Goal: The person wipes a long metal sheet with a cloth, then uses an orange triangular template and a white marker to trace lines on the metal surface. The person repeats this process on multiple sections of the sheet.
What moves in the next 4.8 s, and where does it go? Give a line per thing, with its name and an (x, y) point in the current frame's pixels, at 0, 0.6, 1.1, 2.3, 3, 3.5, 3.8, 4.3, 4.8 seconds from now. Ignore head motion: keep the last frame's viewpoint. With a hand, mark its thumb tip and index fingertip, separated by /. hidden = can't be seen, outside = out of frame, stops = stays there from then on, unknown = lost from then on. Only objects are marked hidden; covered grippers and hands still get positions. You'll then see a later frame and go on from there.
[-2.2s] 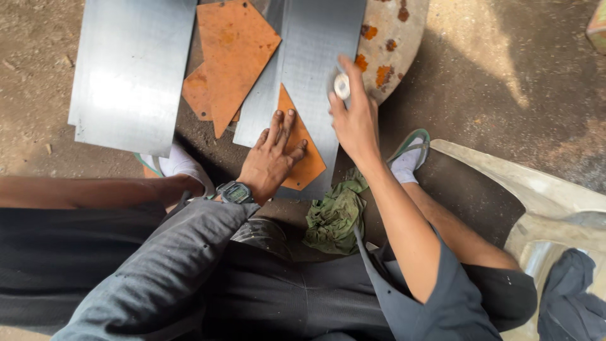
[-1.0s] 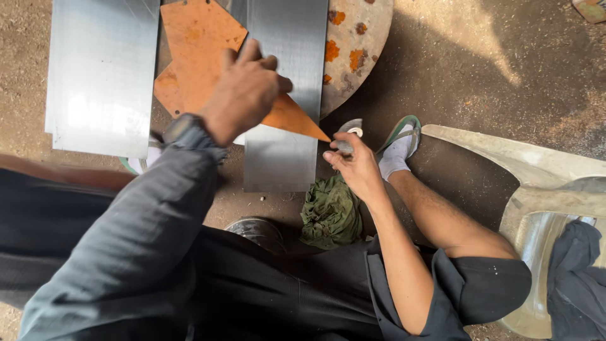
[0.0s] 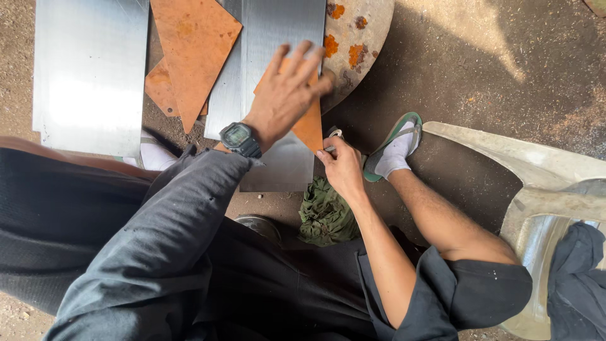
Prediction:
small orange kite-shaped template: (303, 109) (299, 88) (300, 88) (300, 90) (296, 90) stops
metal scribing blade with white ring: (334, 136) (331, 136) (330, 138) (330, 138) (329, 140) (331, 140) (331, 140) (360, 94) (309, 48)
left hand: (303, 85)/(325, 74) (279, 105)/(278, 78) (277, 106)/(277, 82) (280, 107)/(277, 83) (286, 123)/(281, 108) (292, 126)/(284, 113) (296, 131)/(282, 114) (291, 127)/(298, 105) (290, 120)/(294, 100)
right hand: (318, 152)/(323, 145) (311, 153)/(318, 142) (311, 155)/(317, 146) (312, 155)/(317, 146) (311, 156)/(315, 146) (312, 156)/(317, 146) (313, 156)/(319, 145) (355, 103)/(364, 82) (314, 50)/(319, 43)

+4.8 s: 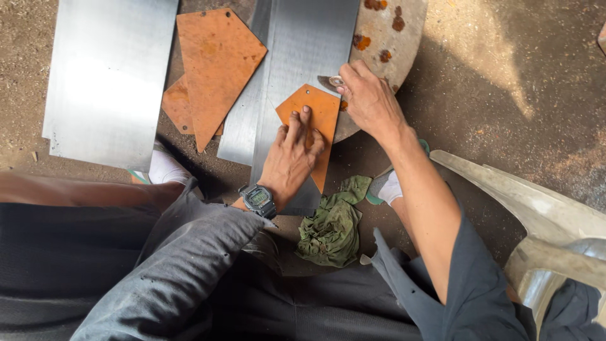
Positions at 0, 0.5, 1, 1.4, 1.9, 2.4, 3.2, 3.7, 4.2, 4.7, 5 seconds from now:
small orange kite-shaped template: (314, 121) (315, 117) (312, 118) (315, 120) (310, 127) (313, 117) (316, 123) (271, 144) (269, 146) (269, 145) (274, 149)
metal scribing blade with white ring: (334, 82) (338, 88) (312, 80) (356, 90) (275, 102) (303, 82) (378, 82) (341, 177) (347, 181) (342, 182) (348, 184)
long metal sheet: (303, 99) (303, 99) (303, 99) (303, 99) (303, 99) (303, 99) (303, 99) (316, 96) (314, 96) (317, 95) (320, 97)
left hand: (306, 149)/(312, 129) (305, 150)/(307, 128) (306, 150)/(307, 125) (304, 151)/(306, 127) (306, 152)/(304, 130) (304, 151)/(302, 128) (302, 156)/(308, 132) (261, 177)/(262, 155) (258, 177)/(269, 156) (261, 184)/(292, 173) (260, 183)/(292, 172)
right hand: (340, 85)/(346, 80) (348, 92)/(350, 88) (325, 85)/(325, 84) (364, 95)/(370, 96) (301, 103)/(281, 92) (321, 75)/(313, 75) (383, 92)/(377, 81) (327, 179)/(335, 180) (334, 180)/(339, 183) (324, 181)/(334, 186) (330, 185)/(337, 190)

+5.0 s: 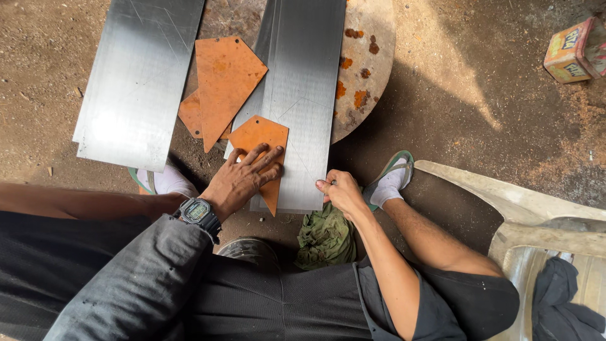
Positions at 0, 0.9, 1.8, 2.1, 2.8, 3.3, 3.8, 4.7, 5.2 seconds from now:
small orange kite-shaped template: (262, 152) (255, 185) (298, 124) (299, 121) stops
metal scribing blade with white ring: (332, 183) hidden (333, 128) stops
long metal sheet: (300, 104) (302, 138) stops
left hand: (251, 182)/(280, 171) (253, 191)/(273, 164) (280, 125)/(278, 117) (278, 132)/(283, 116) (275, 146)/(281, 122) stops
right hand: (316, 184)/(323, 189) (319, 247)/(321, 246) (317, 157)/(326, 128) stops

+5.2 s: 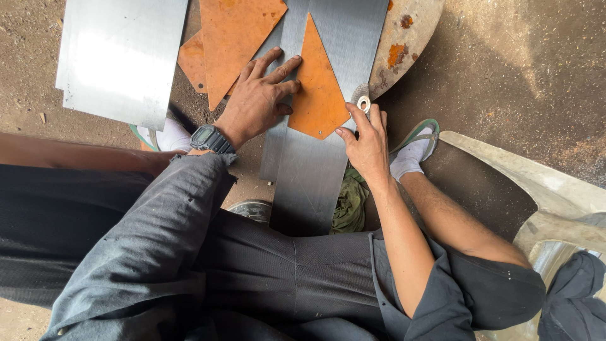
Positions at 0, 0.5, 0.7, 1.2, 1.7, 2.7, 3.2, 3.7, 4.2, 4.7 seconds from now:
metal scribing blade with white ring: (363, 102) (363, 103) (363, 103) (362, 103) (339, 127) (301, 144) (289, 137) (312, 147) (311, 144) (361, 129)
left hand: (288, 116)/(298, 92) (288, 115)/(298, 91) (288, 115)/(297, 91) (291, 108)/(286, 106) (292, 104)/(310, 93) (299, 105)/(306, 97) (286, 110)/(309, 93) (293, 107)/(306, 95) (292, 106)/(305, 95) (295, 106)/(322, 93)
right hand: (336, 132)/(347, 105) (336, 132)/(347, 105) (336, 132)/(346, 106) (336, 132)/(345, 105) (344, 135)/(345, 123) (318, 152)/(315, 148) (304, 143)/(301, 140) (330, 157)/(326, 150) (333, 153)/(327, 150) (353, 134)/(372, 114)

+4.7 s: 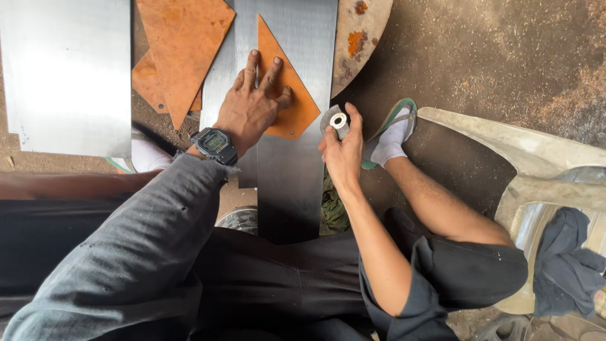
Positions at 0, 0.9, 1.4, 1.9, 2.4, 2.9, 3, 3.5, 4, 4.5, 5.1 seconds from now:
small orange kite-shaped template: (283, 91) (285, 91) (286, 90) (283, 92) (282, 87) (281, 88) (279, 90) (279, 89) (280, 86) (276, 97) (259, 107)
metal scribing blade with white ring: (336, 121) (337, 117) (334, 120) (334, 122) (322, 104) (282, 36) (274, 30) (258, 1) (305, 79) (329, 161) (316, 175)
long metal sheet: (294, 121) (294, 121) (294, 121) (294, 121) (294, 121) (294, 121) (294, 121) (294, 121) (294, 121) (292, 102) (286, 106)
left hand: (266, 107)/(291, 90) (266, 107)/(290, 90) (265, 106)/(289, 89) (265, 110)/(287, 91) (257, 108)/(284, 90) (263, 106)/(282, 90) (265, 106)/(282, 89) (263, 106)/(281, 91) (263, 105)/(282, 88) (259, 113)/(279, 99) (257, 132)/(241, 87)
right hand: (329, 127)/(345, 105) (326, 124)/(341, 108) (324, 123)/(341, 108) (326, 133)/(340, 115) (322, 113)/(330, 113) (283, 48)/(292, 46) (277, 39)/(285, 39) (262, 13)/(269, 14) (306, 89)/(313, 85) (319, 173)/(317, 174) (303, 188)/(309, 192)

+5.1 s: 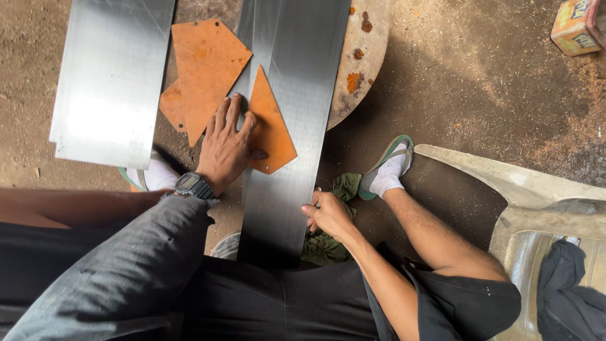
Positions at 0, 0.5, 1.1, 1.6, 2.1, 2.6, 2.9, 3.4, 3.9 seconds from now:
small orange kite-shaped template: (267, 131) (258, 115) (255, 117) (317, 113) (319, 99) stops
metal scribing blade with white ring: (317, 195) (340, 174) (354, 152) (347, 143) (341, 147) (351, 136) (345, 145) stops
left hand: (264, 153)/(252, 113) (228, 137)/(225, 111) (243, 132)/(233, 108) (338, 103)/(339, 108) (304, 93)/(308, 69) (307, 113)/(314, 98) (297, 106)/(295, 82) (295, 114)/(299, 94) (308, 118)/(299, 90)
right hand: (304, 207)/(310, 212) (330, 183)/(328, 188) (348, 166)/(339, 162) (331, 158)/(333, 154) (329, 158)/(328, 158) (341, 154)/(340, 152) (332, 152)/(331, 151) (322, 154)/(322, 155) (324, 154)/(325, 151)

